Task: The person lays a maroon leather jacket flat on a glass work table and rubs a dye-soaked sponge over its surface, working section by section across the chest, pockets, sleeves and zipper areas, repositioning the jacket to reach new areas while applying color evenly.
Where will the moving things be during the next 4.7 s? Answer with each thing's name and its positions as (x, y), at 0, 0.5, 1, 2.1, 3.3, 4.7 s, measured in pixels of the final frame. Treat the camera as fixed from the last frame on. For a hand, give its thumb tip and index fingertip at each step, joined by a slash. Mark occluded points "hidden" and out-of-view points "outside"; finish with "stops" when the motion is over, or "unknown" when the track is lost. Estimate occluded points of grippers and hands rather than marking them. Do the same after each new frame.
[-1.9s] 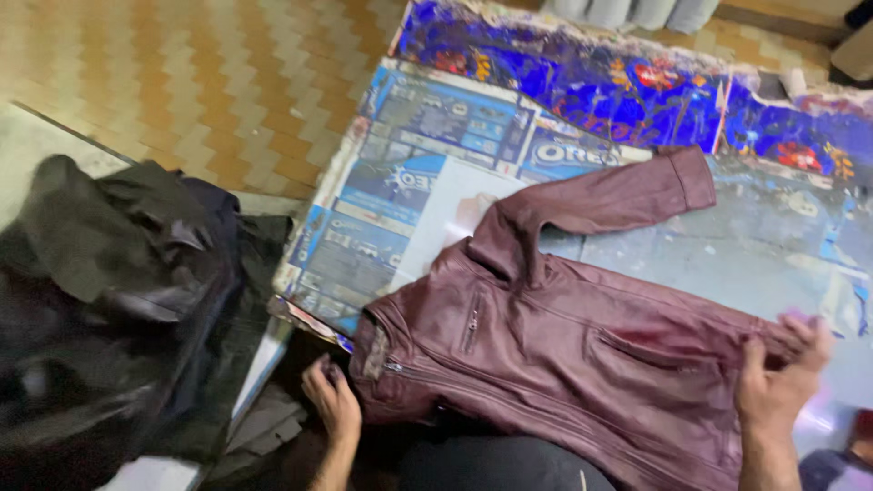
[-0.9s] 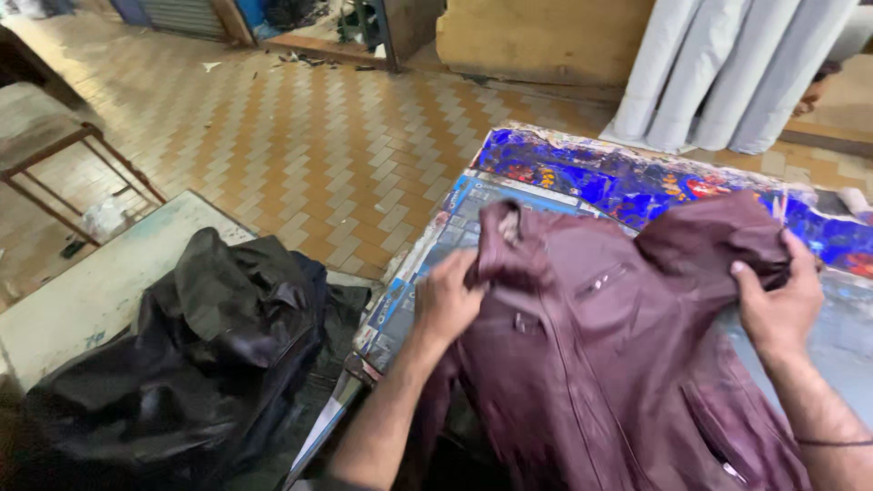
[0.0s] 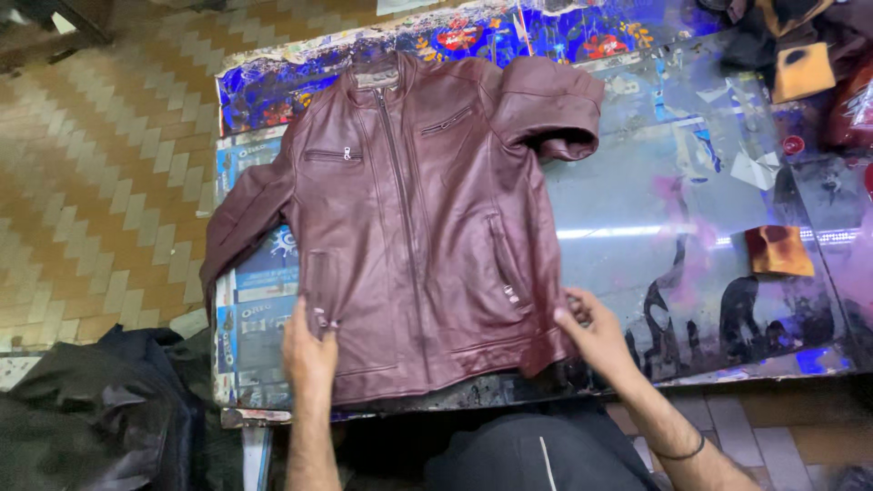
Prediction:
maroon leather jacket: (413, 232) (387, 249) (391, 243) (417, 239) stops
orange sponge soaked with red dye: (779, 251) (779, 251) (779, 251) (779, 251) outside outside
left hand: (335, 323)/(299, 297) (469, 355)/(448, 324) (520, 408)/(528, 390) (557, 427)/(544, 383) (506, 249)/(513, 215) (504, 230)/(503, 198)
right hand: (561, 315)/(564, 290) (555, 217)/(595, 164) (575, 99)/(567, 75) (571, 158)/(596, 124) outside outside

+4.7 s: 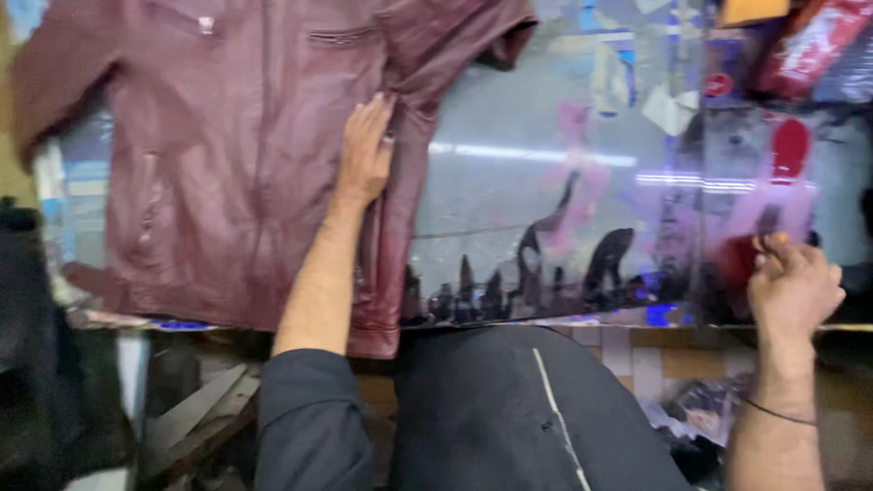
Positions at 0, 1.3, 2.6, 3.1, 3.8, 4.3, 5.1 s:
maroon leather jacket: (262, 150) (262, 150) (270, 139) (268, 147) (272, 138) (271, 133) (287, 141)
orange sponge soaked with red dye: (767, 255) (414, 151) (426, 128) (412, 167) (413, 129) (414, 109) (423, 99)
left hand: (389, 140)/(389, 101) (412, 215)/(372, 165) (414, 123)/(440, 65) (404, 115)/(423, 66) (398, 81)/(412, 66) (413, 74)/(434, 45) (429, 71)/(449, 41)
right hand: (771, 263)/(769, 250) (440, 167)/(420, 155) (440, 161)/(423, 143) (428, 180)/(417, 164) (420, 132)/(433, 130) (420, 112)/(432, 115) (433, 123)/(433, 107)

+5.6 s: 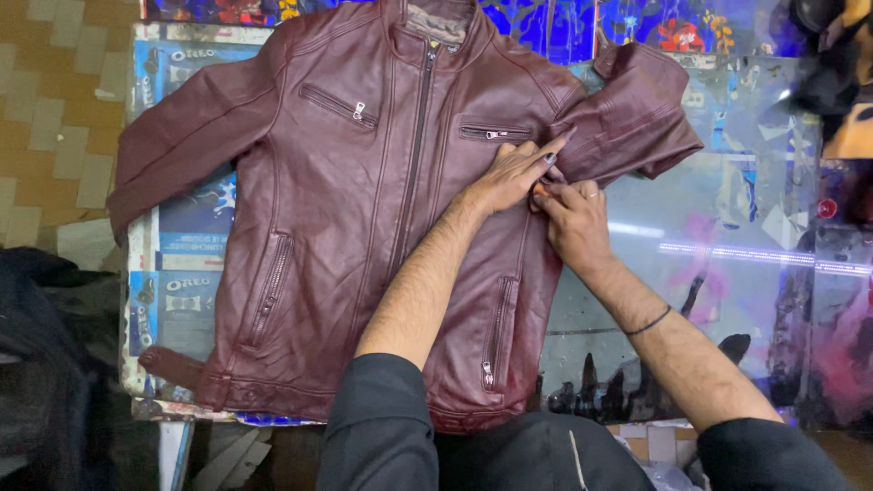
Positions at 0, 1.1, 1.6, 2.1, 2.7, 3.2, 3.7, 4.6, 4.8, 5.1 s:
orange sponge soaked with red dye: (542, 196) (539, 202) (547, 188) (555, 217) (542, 190) (591, 250) (612, 279) (828, 348) (866, 360) (849, 353)
left hand: (547, 161)/(567, 134) (550, 157)/(569, 132) (551, 156)/(569, 132) (543, 165)/(559, 124) (538, 172)/(557, 127) (531, 175)/(549, 124) (502, 314)/(484, 279) (433, 323)/(426, 286) (428, 322)/(415, 288) (448, 316)/(420, 281)
right hand: (549, 210)/(534, 197) (541, 215)/(533, 204) (550, 195)/(540, 181) (562, 237)/(550, 219) (553, 207)/(537, 194) (602, 270)/(590, 254) (614, 298)/(624, 275) unknown

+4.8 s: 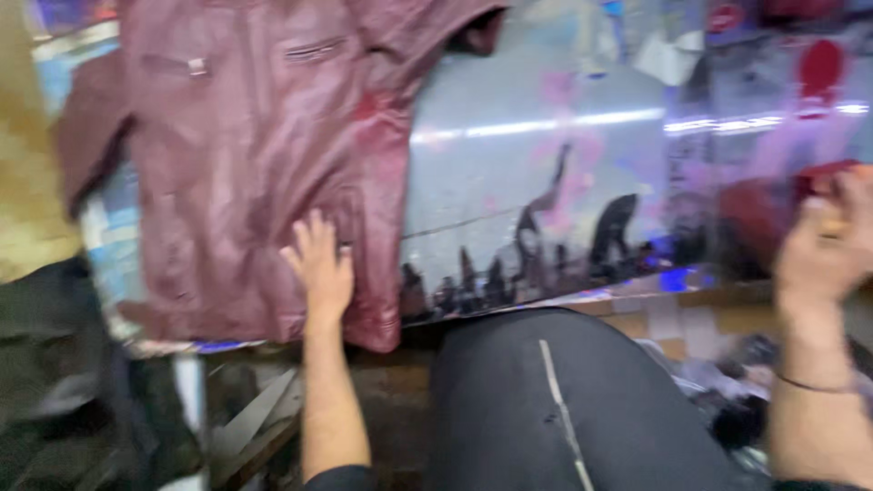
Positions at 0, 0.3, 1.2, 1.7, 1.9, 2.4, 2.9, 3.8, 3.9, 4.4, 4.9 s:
orange sponge soaked with red dye: (827, 194) (817, 191) (821, 185) (715, 180) (674, 177) (575, 172) (400, 152) (421, 154) (415, 154) (408, 129) (401, 212)
left hand: (348, 250)/(328, 222) (359, 241)/(328, 214) (362, 238)/(332, 208) (381, 236)/(355, 208) (391, 242)/(388, 213) (412, 242)/(382, 208) (414, 246)/(363, 209) (418, 256)/(385, 215) (415, 255)/(386, 216) (408, 251)/(380, 216) (407, 251)/(381, 217)
right hand: (786, 215)/(792, 200) (812, 200)/(825, 179) (819, 179)/(821, 165) (796, 178)/(788, 173) unknown

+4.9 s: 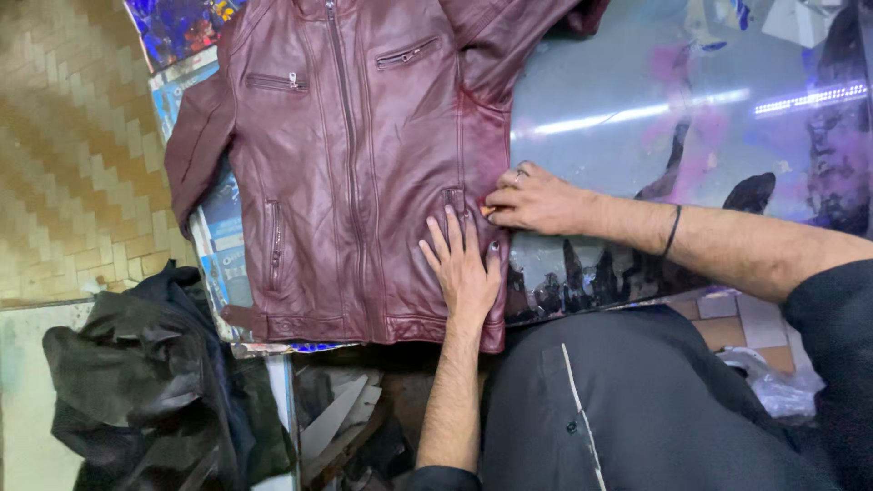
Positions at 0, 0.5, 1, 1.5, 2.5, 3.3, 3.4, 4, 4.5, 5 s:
orange sponge soaked with red dye: (490, 210) (489, 175) (507, 159) (482, 125) (481, 127) (491, 165) (487, 147) (479, 85) (489, 112) (499, 130)
left hand: (496, 250)/(467, 216) (485, 256)/(465, 215) (514, 240)/(456, 203) (520, 234)/(462, 196) (483, 185)/(438, 147) (483, 188)/(440, 148) (484, 188)/(440, 147) (484, 190)/(442, 148) (479, 184)/(428, 148) (467, 191)/(421, 155)
right hand: (516, 205)/(487, 199) (517, 207)/(496, 202) (527, 176)/(498, 174) (493, 129)/(480, 120) (504, 136)/(479, 135) (511, 166)/(485, 163) (499, 155)/(480, 150) (489, 96)/(477, 93) (505, 119)/(483, 119) (526, 142)/(497, 147)

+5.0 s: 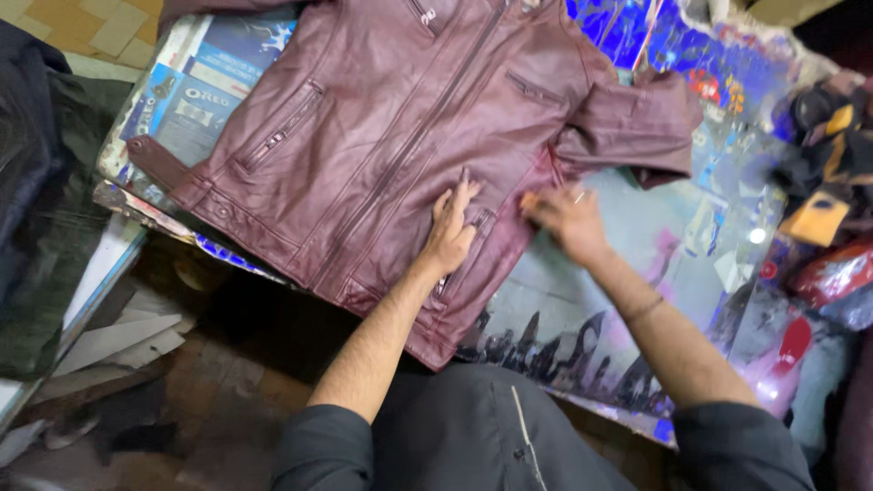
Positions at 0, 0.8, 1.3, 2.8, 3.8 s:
orange sponge soaked with red dye: (531, 205) (490, 261) (484, 236) (531, 226) (524, 217)
left hand: (468, 227)/(462, 173) (449, 263)/(440, 213) (448, 258)/(430, 217) (460, 255)/(445, 209) (458, 254)/(444, 209)
right hand: (541, 227)/(520, 215) (513, 280)/(496, 261) (479, 269)/(468, 251) (515, 231)/(522, 223) (512, 215)/(519, 216)

